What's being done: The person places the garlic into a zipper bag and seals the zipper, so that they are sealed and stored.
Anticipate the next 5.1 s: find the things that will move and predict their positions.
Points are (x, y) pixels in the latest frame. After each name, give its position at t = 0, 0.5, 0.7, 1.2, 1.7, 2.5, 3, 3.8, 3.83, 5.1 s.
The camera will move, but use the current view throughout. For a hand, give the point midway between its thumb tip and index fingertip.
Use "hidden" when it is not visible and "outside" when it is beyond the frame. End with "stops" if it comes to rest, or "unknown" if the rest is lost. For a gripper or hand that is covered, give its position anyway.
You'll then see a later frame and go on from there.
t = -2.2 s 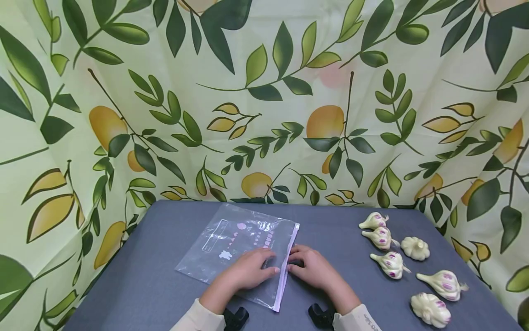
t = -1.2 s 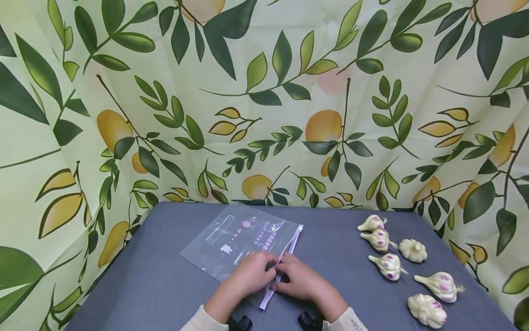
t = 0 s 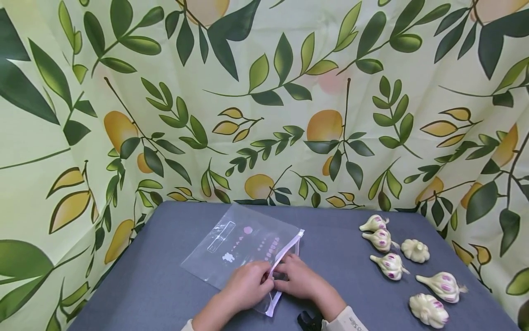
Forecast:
purple-streaked garlic bulb: (391, 266) (391, 266) (391, 266) (391, 266) (391, 266) (388, 265) (365, 263) (341, 255) (341, 255) (330, 249)
left hand: (270, 285) (273, 280) (270, 276) (264, 274) stops
right hand: (270, 278) (280, 252) (280, 268) (285, 262) (303, 244) (389, 250) (369, 252) (336, 253) stops

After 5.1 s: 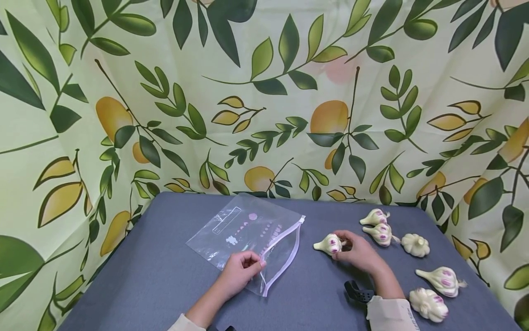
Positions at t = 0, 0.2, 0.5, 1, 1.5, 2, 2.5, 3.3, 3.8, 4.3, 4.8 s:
purple-streaked garlic bulb: (331, 245) (329, 245) (328, 245) (304, 247) (285, 250) (282, 248) (275, 246) stops
purple-streaked garlic bulb: (381, 234) (381, 234) (381, 234) (381, 234) (381, 234) (381, 234) (381, 234) (381, 234) (378, 234) (376, 237) (353, 240)
right hand: (336, 248) (333, 248) (330, 249) (307, 249) (287, 253) (289, 252) (284, 254) (352, 225) (377, 233) (379, 234) (355, 232)

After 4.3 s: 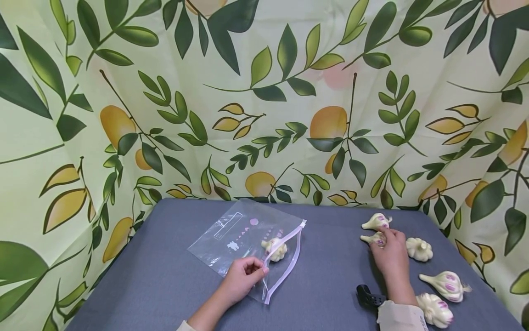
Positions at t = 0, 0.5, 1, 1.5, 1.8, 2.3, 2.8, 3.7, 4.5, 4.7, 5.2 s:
purple-streaked garlic bulb: (378, 241) (354, 244) (344, 244) (335, 246) (328, 248) (298, 258) (291, 256) (279, 259) (272, 253) stops
right hand: (381, 238) (357, 236) (350, 241) (339, 247) (332, 248) (303, 261) (294, 260) (287, 265) (303, 249) (334, 234) (411, 233)

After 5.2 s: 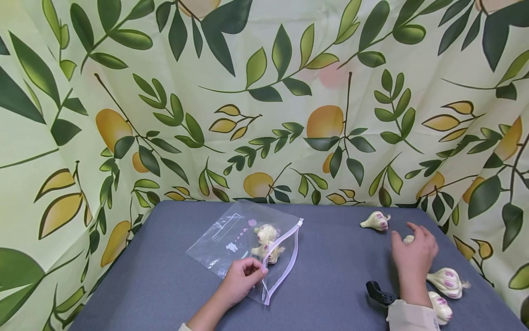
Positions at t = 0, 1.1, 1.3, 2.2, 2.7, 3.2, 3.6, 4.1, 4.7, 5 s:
white garlic bulb: (412, 243) (388, 242) (381, 243) (341, 244) (336, 246) (331, 249) (327, 251) (318, 252) (315, 259) (314, 260)
right hand: (410, 231) (390, 240) (386, 242) (343, 242) (337, 244) (333, 248) (328, 250) (317, 251) (312, 251) (313, 256)

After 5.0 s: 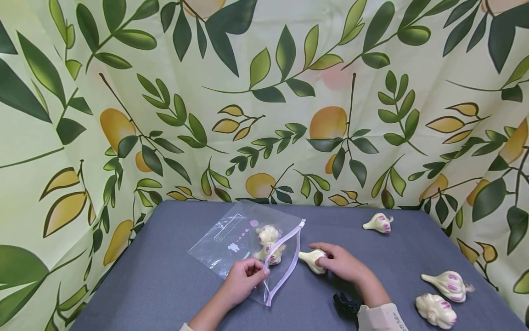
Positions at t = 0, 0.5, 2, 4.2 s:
white garlic bulb: (317, 261) (293, 269) (280, 257) (266, 248)
right hand: (315, 257) (293, 268) (288, 259) unknown

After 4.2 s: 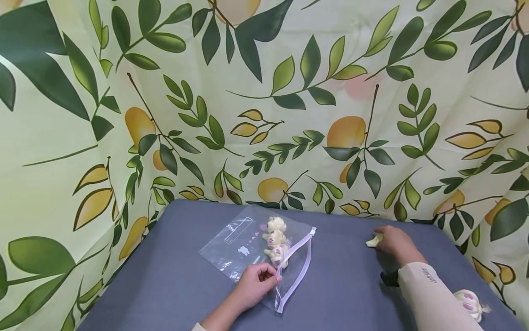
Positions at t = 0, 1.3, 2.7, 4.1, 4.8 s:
purple-streaked garlic bulb: hidden (332, 263) (303, 266) (289, 272) (288, 271)

